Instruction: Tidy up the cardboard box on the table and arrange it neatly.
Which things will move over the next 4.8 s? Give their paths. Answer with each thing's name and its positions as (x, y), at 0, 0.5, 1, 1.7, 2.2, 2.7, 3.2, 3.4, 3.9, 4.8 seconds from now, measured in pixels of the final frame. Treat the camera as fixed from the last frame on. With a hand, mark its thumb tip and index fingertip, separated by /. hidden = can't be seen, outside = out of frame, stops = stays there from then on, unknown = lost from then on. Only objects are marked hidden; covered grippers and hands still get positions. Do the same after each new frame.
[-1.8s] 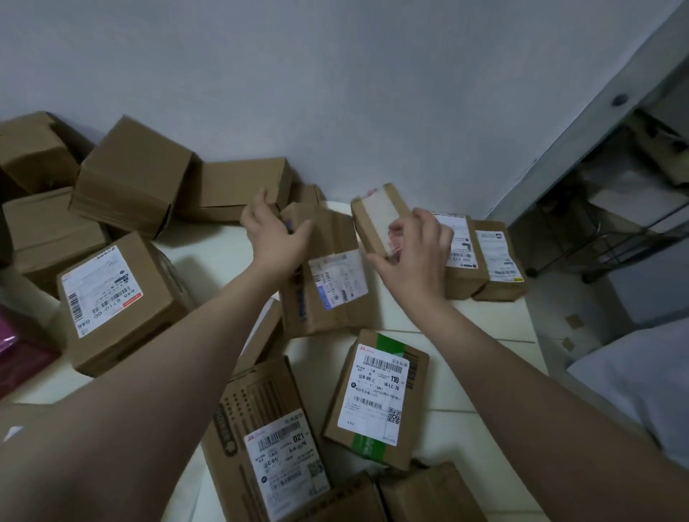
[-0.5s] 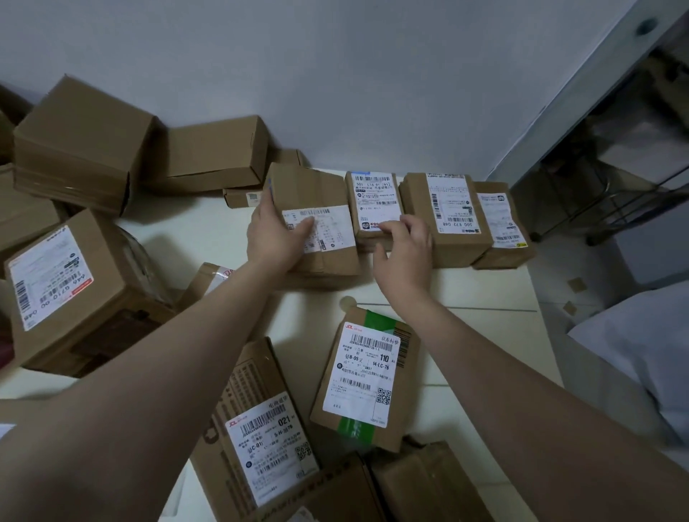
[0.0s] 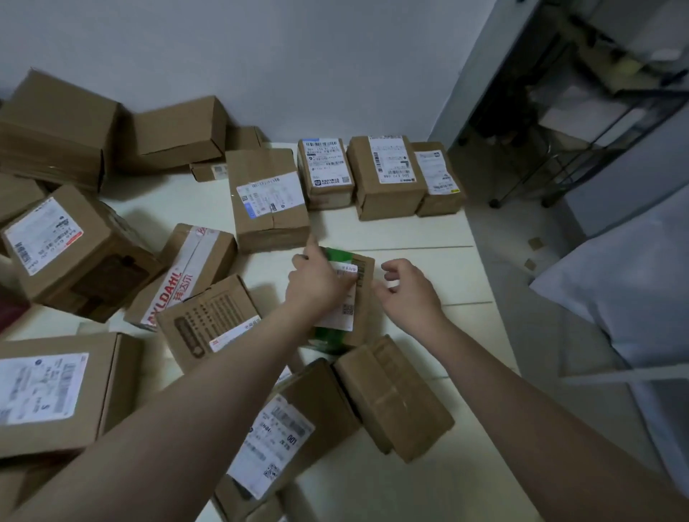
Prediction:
cardboard box with green tape: (342, 301) (359, 278) (360, 268) (367, 260) (399, 228) stops
taped brown box with large white label: (394, 396) (425, 348) (443, 281) (442, 269) (454, 230) stops
flat box with dark print and 021 label: (213, 323) (213, 323) (213, 323) (213, 323) (213, 323) (233, 342) (296, 327) (367, 366) (406, 340) (406, 333)
flat box with slanted white label: (282, 436) (282, 436) (282, 436) (282, 436) (282, 436) (283, 430) (383, 366) (460, 358) (464, 326) (471, 325)
left hand: (357, 272)/(310, 235) (355, 267)/(310, 237) (354, 250)/(319, 219) (364, 244)/(334, 248) (391, 243)/(358, 232) (209, 325)/(146, 332) (281, 306)/(263, 295) (344, 333)/(326, 326) (411, 373)/(393, 331) (11, 270)/(2, 287)
right hand: (371, 279)/(385, 261) (423, 318)/(451, 290) (464, 316)/(442, 266) (463, 271)/(490, 256) (469, 261)/(485, 242) (297, 390)/(307, 344) (440, 379)/(438, 369) (514, 391)/(504, 383) (505, 396)/(508, 387) (148, 296)/(172, 269)

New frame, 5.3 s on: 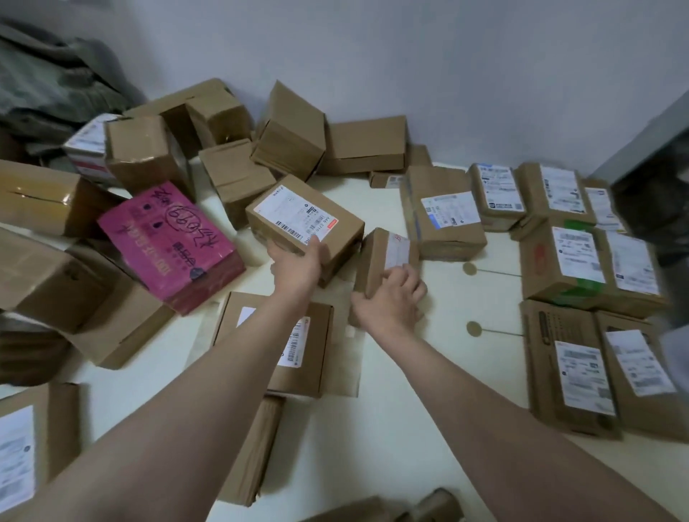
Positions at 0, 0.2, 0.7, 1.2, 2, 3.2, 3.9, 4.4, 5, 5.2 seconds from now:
cardboard box with red-cornered label: (305, 226) (303, 224) (354, 249) (392, 270) (435, 285) stops
box with red-lettered white tape: (385, 271) (401, 286) (421, 303) (473, 322) (494, 321) (500, 320) stops
glossy taped box with label marked 1: (350, 512) (350, 512) (350, 512) (350, 512) (350, 512) (394, 487) (449, 510) (456, 480) (562, 506) (626, 513)
small narrow box with white label: (433, 508) (433, 508) (433, 508) (433, 508) (433, 508) (515, 517) outside outside outside outside
left hand: (313, 236)/(271, 236) (323, 247)/(304, 223) (344, 288)/(341, 273) (394, 299)/(384, 268) (433, 324)/(423, 282) outside/(416, 493) outside/(436, 466) outside/(465, 495) outside outside
right hand: (359, 292)/(386, 273) (423, 304)/(434, 286) (416, 323)/(458, 307) (485, 352)/(515, 319) (511, 380)/(534, 343) outside outside outside outside outside

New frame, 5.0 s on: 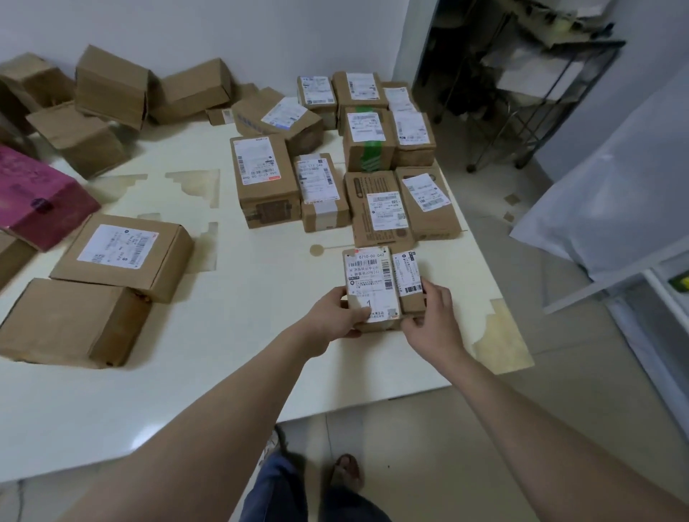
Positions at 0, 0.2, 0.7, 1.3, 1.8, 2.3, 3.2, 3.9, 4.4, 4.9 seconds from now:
cardboard box with blue-edged crosswise label: (278, 119) (278, 119) (278, 119) (278, 119) (278, 119) (278, 119) (278, 119) (261, 108) (269, 97) (273, 101)
glossy taped box with label marked 1: (371, 287) (411, 276) (420, 254) stops
small narrow box with white label: (408, 280) (449, 267) (433, 246) (414, 219) stops
flat mailer box with bold-numbered label: (191, 90) (191, 90) (191, 90) (191, 90) (195, 86) (196, 94) (164, 156) (153, 157) (153, 157) (154, 167)
small flat box with orange-marked label: (230, 105) (230, 105) (230, 105) (230, 105) (230, 105) (232, 85) (200, 134) (219, 127) (229, 115) (231, 115)
large brown box with blue-topped label: (112, 86) (112, 86) (112, 86) (112, 86) (112, 86) (112, 86) (112, 86) (112, 86) (112, 86) (126, 86)
left hand: (368, 313)/(360, 296) (409, 298)/(399, 279) (353, 237)/(341, 218) (170, 145)/(165, 125) (179, 98)/(173, 64) (170, 110)/(170, 72) (137, 148)/(120, 123) (213, 136)/(231, 122) (210, 124)/(214, 98) (142, 99)/(99, 78)
right hand: (405, 319)/(415, 279) (431, 303)/(455, 275) (433, 230)/(422, 216) (227, 134)/(221, 133) (227, 86)/(235, 79) (224, 77)/(242, 66) (212, 145)/(191, 127) (250, 120)/(273, 113) (246, 103)/(269, 98) (145, 164)/(171, 137)

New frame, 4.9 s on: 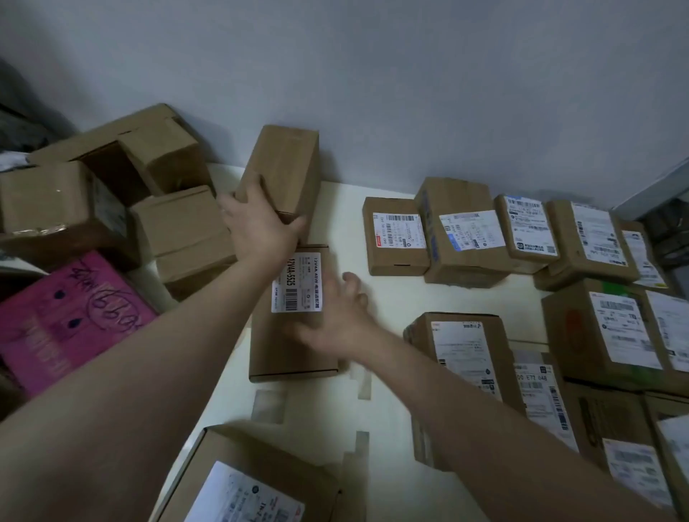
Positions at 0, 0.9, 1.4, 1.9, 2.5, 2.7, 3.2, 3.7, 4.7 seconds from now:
cardboard box with red-cornered label: (465, 371) (465, 371) (465, 371) (465, 371) (468, 384) (472, 353) (486, 327) (492, 335) (492, 335)
box with red-lettered white tape: (541, 396) (541, 396) (541, 396) (541, 396) (542, 417) (546, 394) (553, 339) stops
flat mailer box with bold-numbered label: (293, 312) (321, 248) (344, 216) stops
large brown box with blue-topped label: (280, 178) (277, 176) (272, 187) (312, 245) (340, 339) (340, 339) (340, 339) (366, 332) (401, 322)
wide flat mailer box with white label: (250, 484) (250, 484) (250, 484) (250, 484) (250, 484) (250, 484) (250, 484) (250, 484) (347, 513)
left hand: (304, 215)/(255, 175) (279, 243)/(249, 178) (275, 238)/(293, 192) (325, 307)/(379, 256) (483, 457)/(479, 373) (476, 429)/(495, 383) (486, 382)/(482, 336) (347, 366)/(322, 333) outside/(280, 471)
right hand: (290, 326)/(325, 271) (292, 284)/(324, 251) (335, 265)/(338, 239) (403, 324)/(444, 281) (560, 463)/(595, 469) (547, 439)/(545, 423) (542, 418)/(528, 412) (379, 399)/(389, 384) outside/(448, 511)

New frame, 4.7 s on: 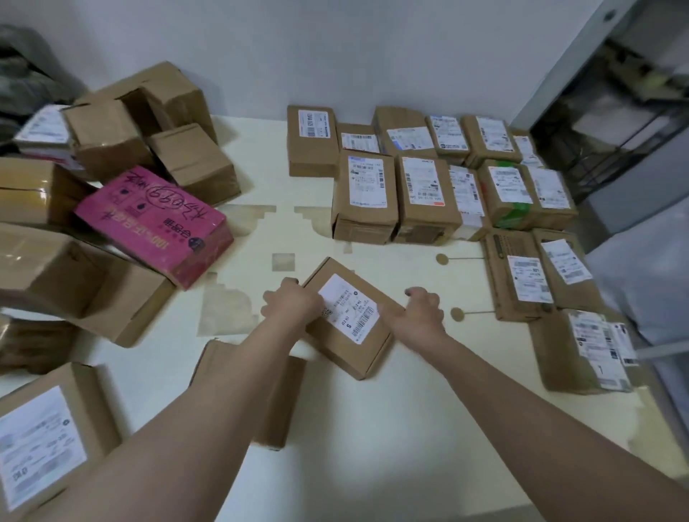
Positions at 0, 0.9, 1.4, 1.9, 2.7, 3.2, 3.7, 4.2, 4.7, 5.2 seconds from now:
wide flat mailer box with white label: (347, 315) (458, 272) stops
brown box with orange tape and label marked 8: (253, 393) (240, 383) (363, 283) (359, 300) (400, 267) stops
pink box with handwritten numbers: (154, 224) (154, 224) (154, 224) (154, 224) (154, 216) (193, 236) (277, 217) (290, 231) (288, 222) (286, 207)
left hand: (317, 297)/(299, 281) (269, 344)/(202, 345) (356, 294)/(325, 294) (355, 306)/(313, 300) (220, 229)/(175, 208) (163, 186)/(108, 161) (171, 129)/(187, 158) (199, 179)/(202, 168) (238, 231)/(232, 199) (227, 217)/(241, 194)
right hand: (378, 307)/(408, 292) (371, 329)/(374, 299) (408, 278)/(427, 256) (390, 336)/(408, 307) (291, 275)/(293, 257) (208, 229)/(238, 218) (300, 187)/(289, 209) (301, 221)/(323, 218) (295, 210)/(312, 222) (273, 200)/(296, 199)

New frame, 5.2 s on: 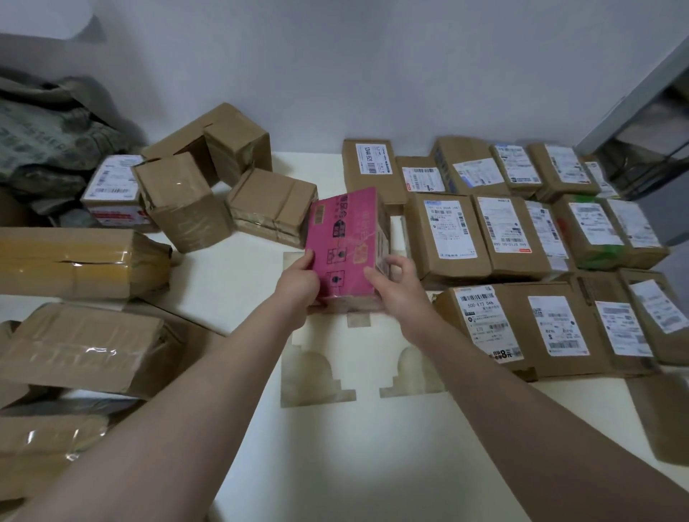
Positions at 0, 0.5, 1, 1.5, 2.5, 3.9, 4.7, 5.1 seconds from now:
pink box with handwritten numbers: (347, 248) (399, 230) (405, 236) stops
worn brown box with taped seam: (272, 206) (272, 206) (272, 199) (288, 190) (290, 196) (329, 153) stops
small upright brown carton: (238, 146) (238, 146) (238, 146) (238, 146) (238, 146) (272, 170) (285, 157) (285, 157)
brown box wrapped in clear tape: (182, 201) (182, 201) (182, 201) (182, 201) (182, 201) (182, 201) (161, 196) (249, 212)
left hand: (310, 280)/(320, 250) (306, 244)/(285, 232) (264, 201)/(239, 182) (249, 190)/(228, 174) (281, 197)/(250, 177) (253, 188)/(242, 163) (200, 161)/(168, 130) (180, 159)/(189, 182)
right hand: (364, 264)/(381, 257) (368, 240)/(376, 223) (283, 232)/(298, 185) (304, 204)/(309, 212) (312, 211)/(320, 214) (286, 175)/(285, 170) (242, 174)/(237, 161) (268, 170)/(264, 201)

